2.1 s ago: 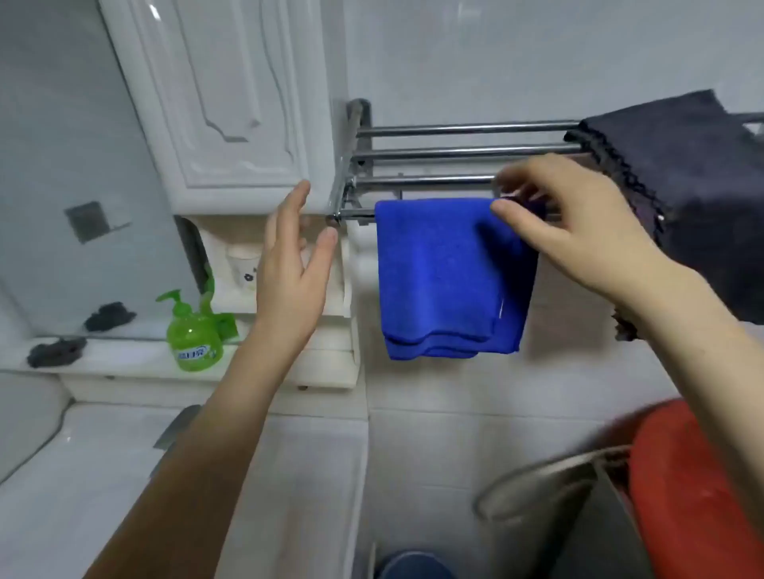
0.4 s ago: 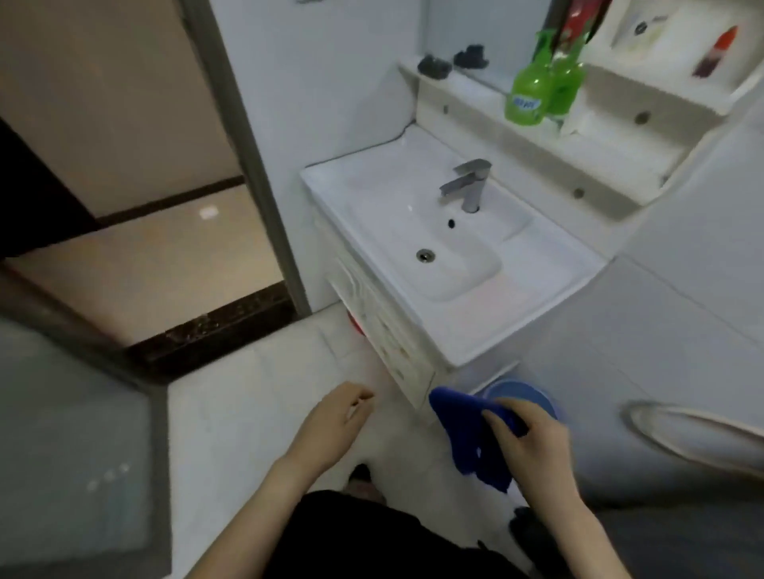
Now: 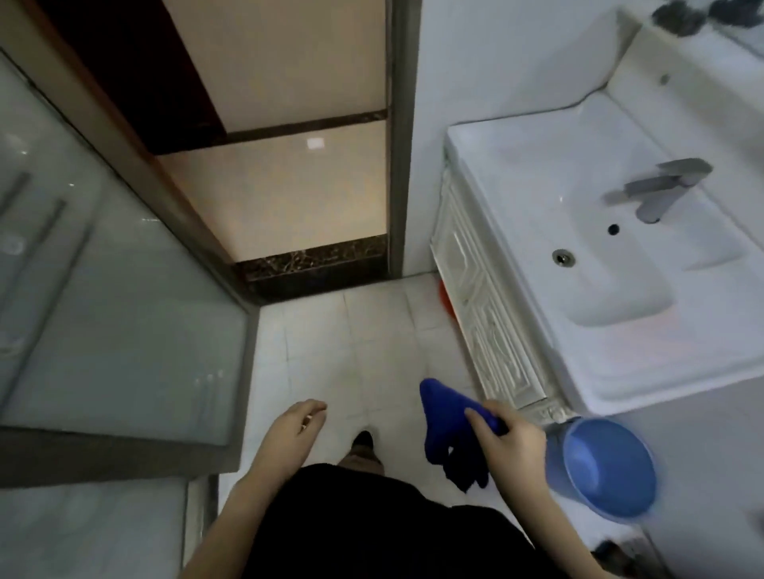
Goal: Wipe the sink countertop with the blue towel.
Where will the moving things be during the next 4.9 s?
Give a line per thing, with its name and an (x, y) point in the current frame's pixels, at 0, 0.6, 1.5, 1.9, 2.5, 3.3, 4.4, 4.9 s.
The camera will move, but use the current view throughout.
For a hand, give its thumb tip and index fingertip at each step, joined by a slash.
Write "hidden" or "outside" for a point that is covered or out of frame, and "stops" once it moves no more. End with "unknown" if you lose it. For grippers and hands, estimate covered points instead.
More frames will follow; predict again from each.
blue towel: (455, 430) (460, 288) (490, 121) (501, 137) (478, 177) (482, 184) (471, 183) (486, 166)
left hand: (323, 415)/(330, 412) (349, 250)/(355, 254) (472, 115)/(488, 102) (495, 110)/(500, 111) (486, 141)/(479, 143) (475, 146)/(480, 146) (460, 144)/(461, 150) (465, 143)/(473, 145)
right hand: (472, 417)/(469, 414) (471, 270)/(468, 266) (504, 103)/(504, 98) (520, 113)/(521, 106) (506, 164)/(504, 162) (506, 167)/(508, 163) (477, 158)/(482, 168) (494, 144)/(502, 150)

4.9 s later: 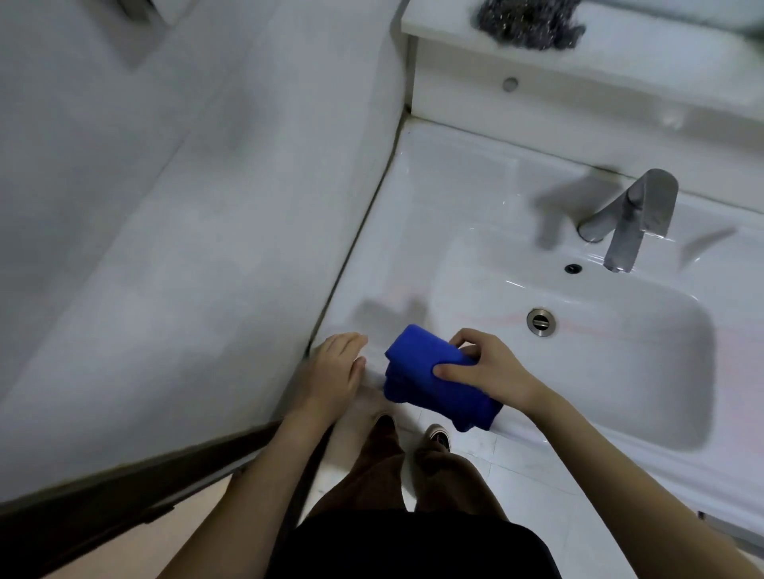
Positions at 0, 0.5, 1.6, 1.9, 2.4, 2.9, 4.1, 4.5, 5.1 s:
blue towel: (432, 376) (437, 235) (420, 228) (450, 225) (441, 233) (427, 249) (401, 332) (380, 265) (382, 248)
left hand: (358, 357)/(362, 339) (364, 302)/(362, 277) (359, 299)/(361, 274) (357, 297)/(360, 273) (355, 299)/(359, 272) (355, 298)/(359, 271) (348, 344)/(338, 310) stops
right hand: (436, 367)/(447, 356) (444, 218)/(447, 202) (407, 220)/(411, 198) (438, 221)/(443, 198) (426, 227)/(434, 207) (412, 243)/(419, 222) (385, 341)/(382, 310) (367, 239)/(388, 231) (372, 222)/(387, 210)

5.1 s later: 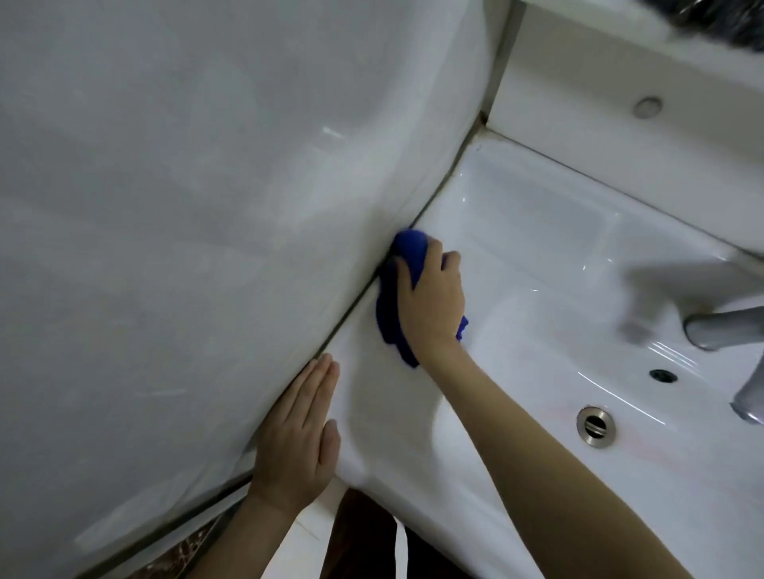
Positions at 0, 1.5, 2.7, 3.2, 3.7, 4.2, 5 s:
blue towel: (408, 293) (422, 309) (377, 465) (389, 481) (393, 482) (481, 545) (390, 478)
left hand: (331, 410)/(335, 364) (326, 410)/(331, 364) (317, 430)/(326, 413) stops
right hand: (403, 258)/(426, 244) (408, 303)/(422, 279) (350, 458)/(352, 432) (367, 474)/(371, 443) (375, 476)/(384, 446) (458, 531)/(463, 507) (368, 475)/(382, 451)

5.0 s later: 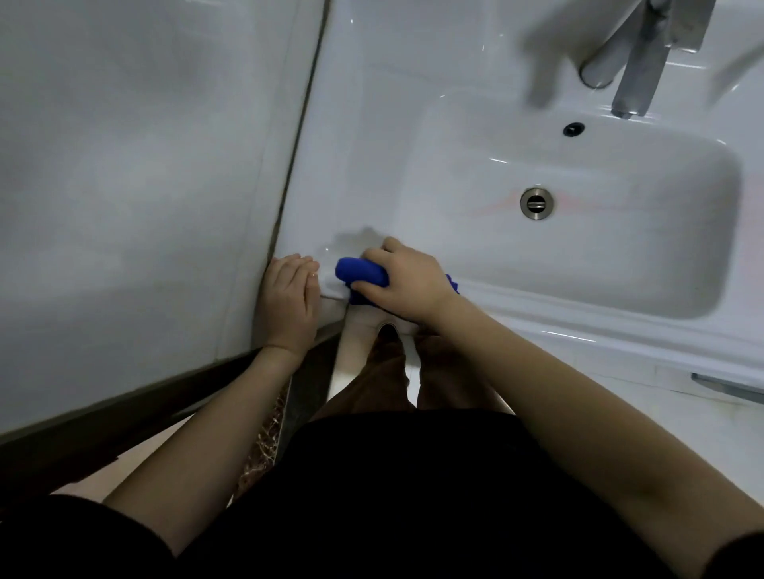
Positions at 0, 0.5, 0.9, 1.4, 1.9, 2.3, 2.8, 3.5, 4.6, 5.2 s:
blue towel: (375, 282) (466, 299) (442, 291) (377, 282) (571, 322) (403, 284) (487, 310) (753, 418) (560, 317) (549, 314)
left hand: (307, 273)/(311, 265) (308, 271)/(313, 266) (308, 271)/(312, 265) (307, 272)/(313, 267) (307, 270)/(312, 267) (319, 276)/(322, 272) (362, 272)/(362, 262) (542, 352)/(525, 338) (505, 319)/(498, 309) (508, 318)/(502, 310)
right hand: (356, 283)/(363, 268) (446, 294)/(452, 285) (425, 288)/(433, 282) (357, 280)/(372, 274) (550, 306)/(562, 309) (382, 280)/(398, 274) (478, 283)/(484, 281) (755, 387)/(758, 375) (548, 309)/(548, 297) (535, 304)/(537, 296)

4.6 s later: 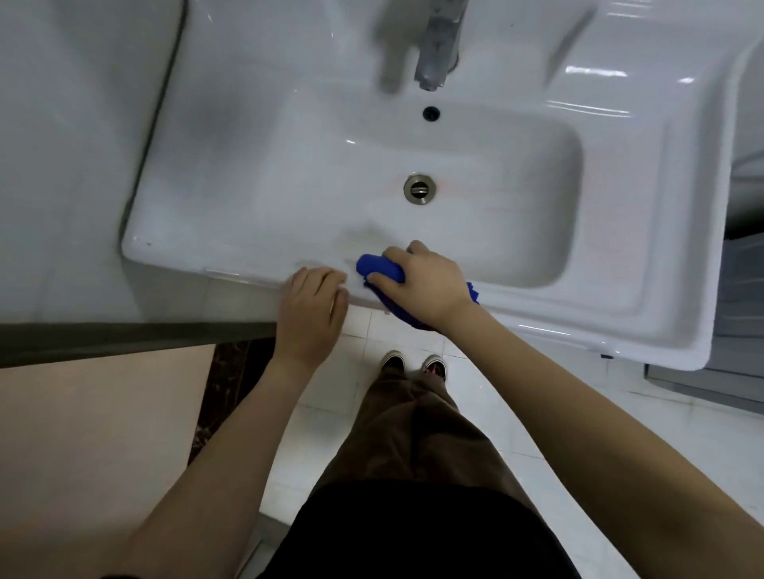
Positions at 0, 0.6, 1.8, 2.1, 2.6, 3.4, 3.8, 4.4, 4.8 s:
blue towel: (394, 284) (383, 282) (421, 296) (522, 312) (489, 309) (516, 314) (610, 329) (654, 348) (672, 319)
left hand: (340, 286)/(342, 280) (341, 286)/(344, 280) (355, 294)/(346, 283) (356, 289)/(347, 283) (354, 281)/(347, 289) (360, 284)/(356, 289) (386, 281)/(379, 278) (567, 335)/(545, 327) (568, 331)/(548, 324)
right hand: (373, 274)/(387, 267) (363, 270)/(377, 265) (409, 278)/(429, 278) (510, 295)/(523, 296) (477, 294)/(489, 287) (508, 299)/(520, 295) (604, 314)/(612, 299) (646, 336)/(661, 318) (657, 302)/(674, 283)

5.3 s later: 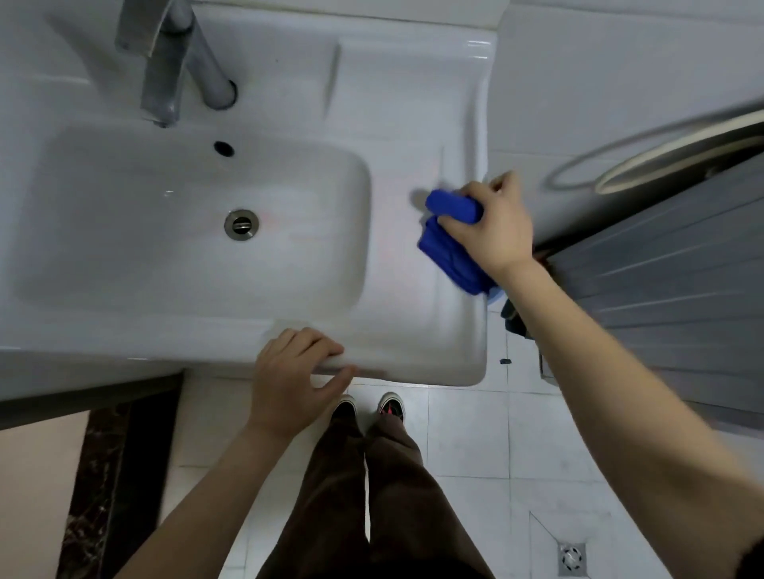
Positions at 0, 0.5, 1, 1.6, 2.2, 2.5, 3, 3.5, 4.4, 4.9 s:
blue towel: (456, 241) (455, 227) (455, 244) (459, 312) (456, 261) (454, 143) (451, 264) (392, 280) (391, 165) (384, 136)
left hand: (350, 363)/(337, 354) (354, 361)/(338, 354) (335, 340)/(330, 353) stops
right hand: (443, 217)/(456, 204) (444, 199)/(455, 189) (445, 219)/(455, 210) (447, 298)/(447, 271) (441, 255)/(447, 220) (450, 122)/(453, 109) (442, 264)/(435, 239) (372, 294)/(370, 248) (373, 154)/(385, 121) (370, 132)/(372, 96)

